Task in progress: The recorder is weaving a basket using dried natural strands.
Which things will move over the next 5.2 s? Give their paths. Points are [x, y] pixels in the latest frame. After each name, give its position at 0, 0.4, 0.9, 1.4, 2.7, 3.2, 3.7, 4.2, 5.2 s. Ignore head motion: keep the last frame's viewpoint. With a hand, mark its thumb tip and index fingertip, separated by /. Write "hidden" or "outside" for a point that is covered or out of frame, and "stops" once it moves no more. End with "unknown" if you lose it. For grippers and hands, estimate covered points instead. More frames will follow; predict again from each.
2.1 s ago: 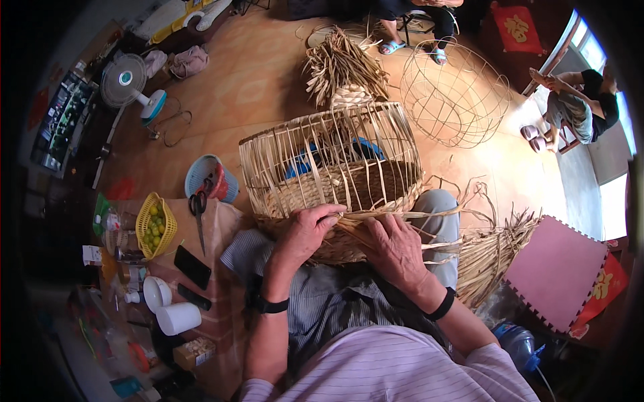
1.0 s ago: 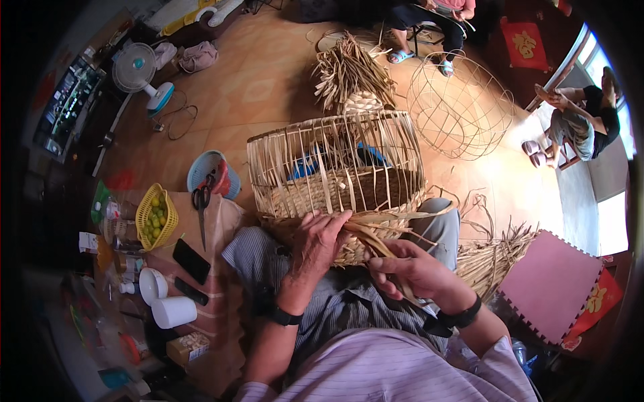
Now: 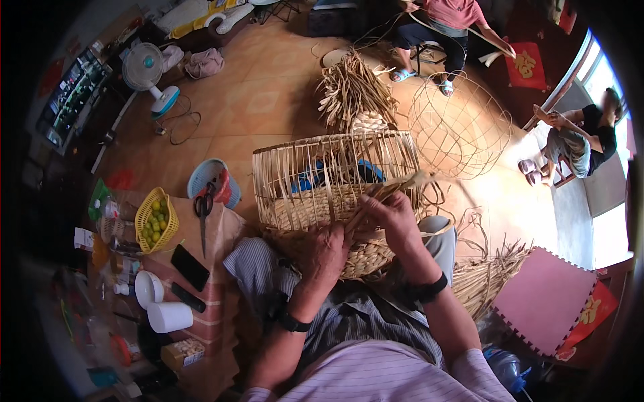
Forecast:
partly woven basket: [337, 201] [337, 202] [335, 201] [335, 200] [338, 200] [339, 195] [350, 193] [343, 193] [344, 196]
bunch of dried weaving strands: [374, 201] [362, 187] [360, 187] [350, 195] [372, 217] [374, 224] [381, 225] [370, 244] [382, 244]
left hand: [347, 236]/[341, 228] [358, 248]/[343, 215] [349, 240]/[345, 227] [352, 246]/[347, 237] [358, 257]/[351, 225] [353, 257]/[350, 229] [347, 233]/[358, 224] [345, 235]/[352, 226] [352, 237]/[356, 229]
right hand: [361, 201]/[360, 203] [351, 202]/[350, 201] [358, 207]/[357, 201] [345, 217]/[353, 208] [381, 228]/[394, 226] [392, 237]/[392, 224] [389, 233]/[386, 236] [400, 238]/[390, 251] [421, 276]/[420, 277]

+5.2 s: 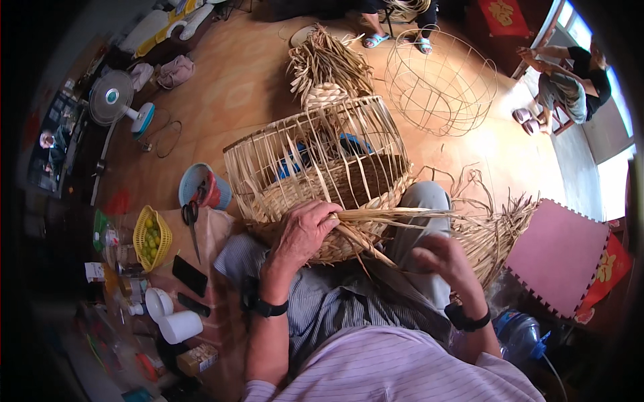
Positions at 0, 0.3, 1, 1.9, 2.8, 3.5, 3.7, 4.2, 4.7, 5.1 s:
bunch of dried weaving strands: [367, 221] [361, 229] [371, 219] [353, 190] [325, 175] [354, 224] [363, 221] [362, 223] [362, 225] [358, 220]
left hand: [333, 219]/[336, 210] [340, 217]/[336, 209] [331, 223]/[337, 212] [331, 218]/[330, 209] [337, 233]/[339, 213] [336, 237]/[335, 207] [326, 229]/[328, 202] [343, 209]/[338, 209] [327, 214]/[333, 204] [342, 237]/[343, 221]
right hand: [416, 250]/[416, 251] [355, 265]/[356, 264] [408, 224]/[402, 250] [349, 193]/[348, 192] [329, 195]/[330, 181] [361, 221]/[366, 222] [395, 188]/[390, 202] [376, 214]/[388, 217] [385, 231]/[398, 237] [355, 215]/[375, 209]

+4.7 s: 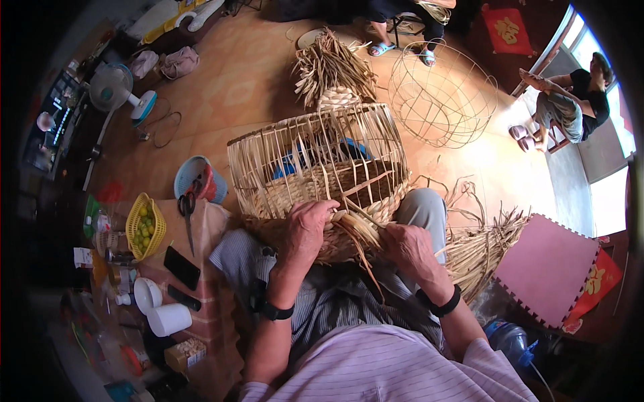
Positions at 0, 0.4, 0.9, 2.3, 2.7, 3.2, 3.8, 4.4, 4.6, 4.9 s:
bunch of dried weaving strands: [360, 227] [358, 221] [361, 231] [360, 227] [356, 223] [365, 227] [362, 236] [324, 231] stops
left hand: [328, 214]/[334, 205] [341, 237]/[344, 221] [337, 233]/[336, 225] [327, 216]/[330, 206] [336, 213]/[336, 206] [341, 207]/[332, 213] [342, 205]/[330, 218] [293, 194]/[289, 202] [287, 196]/[293, 198] [295, 206]/[295, 203]
right hand: [382, 234]/[394, 241] [355, 216]/[374, 212] [396, 242]/[405, 242] [344, 202]/[343, 191] [357, 217]/[355, 214] [390, 176]/[393, 176] [372, 170]/[376, 182] [343, 167]/[345, 181] [350, 168]/[350, 175] [347, 216]/[353, 202]

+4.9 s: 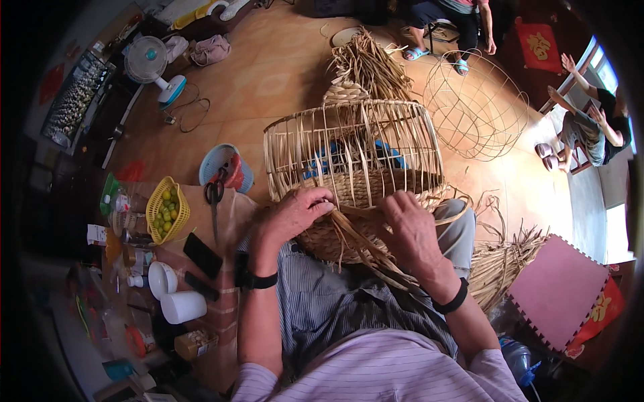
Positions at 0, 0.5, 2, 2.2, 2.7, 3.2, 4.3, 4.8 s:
partly woven basket: [353, 178] [353, 177] [340, 169] [341, 168] [343, 170] [342, 172] [353, 169] [353, 171]
bunch of dried weaving strands: [356, 233] [364, 225] [319, 252] [316, 255] [317, 266] [317, 267] [356, 248] [363, 238]
single dried strand: hidden hidden hidden hidden hidden [446, 250] [473, 239] [342, 273]
left hand: [331, 205]/[330, 201] [339, 204]/[330, 204] [289, 200]/[284, 206] [284, 202]/[280, 208] [285, 210]/[282, 214] [289, 211]/[281, 214] [314, 217]/[315, 213] [309, 248]/[322, 266]
right hand: [382, 220]/[390, 206] [395, 221]/[395, 214] [432, 285]/[434, 278] [428, 268]/[430, 259] [421, 261]/[423, 255] [440, 260]/[440, 260] [469, 248]/[470, 242] [389, 280]/[392, 271]

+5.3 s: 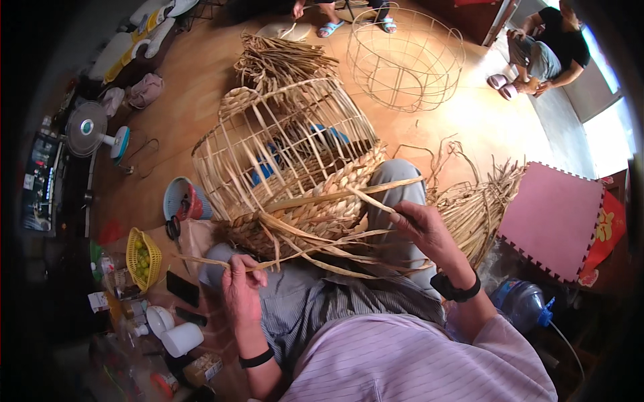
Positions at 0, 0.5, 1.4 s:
single dried strand: [317, 246] [305, 253] [262, 262]
left hand: [231, 255]/[251, 267] [260, 249]/[280, 261] [244, 262]/[249, 254]
right hand: [395, 221]/[398, 221] [367, 224]/[369, 217] [296, 270]/[294, 260]

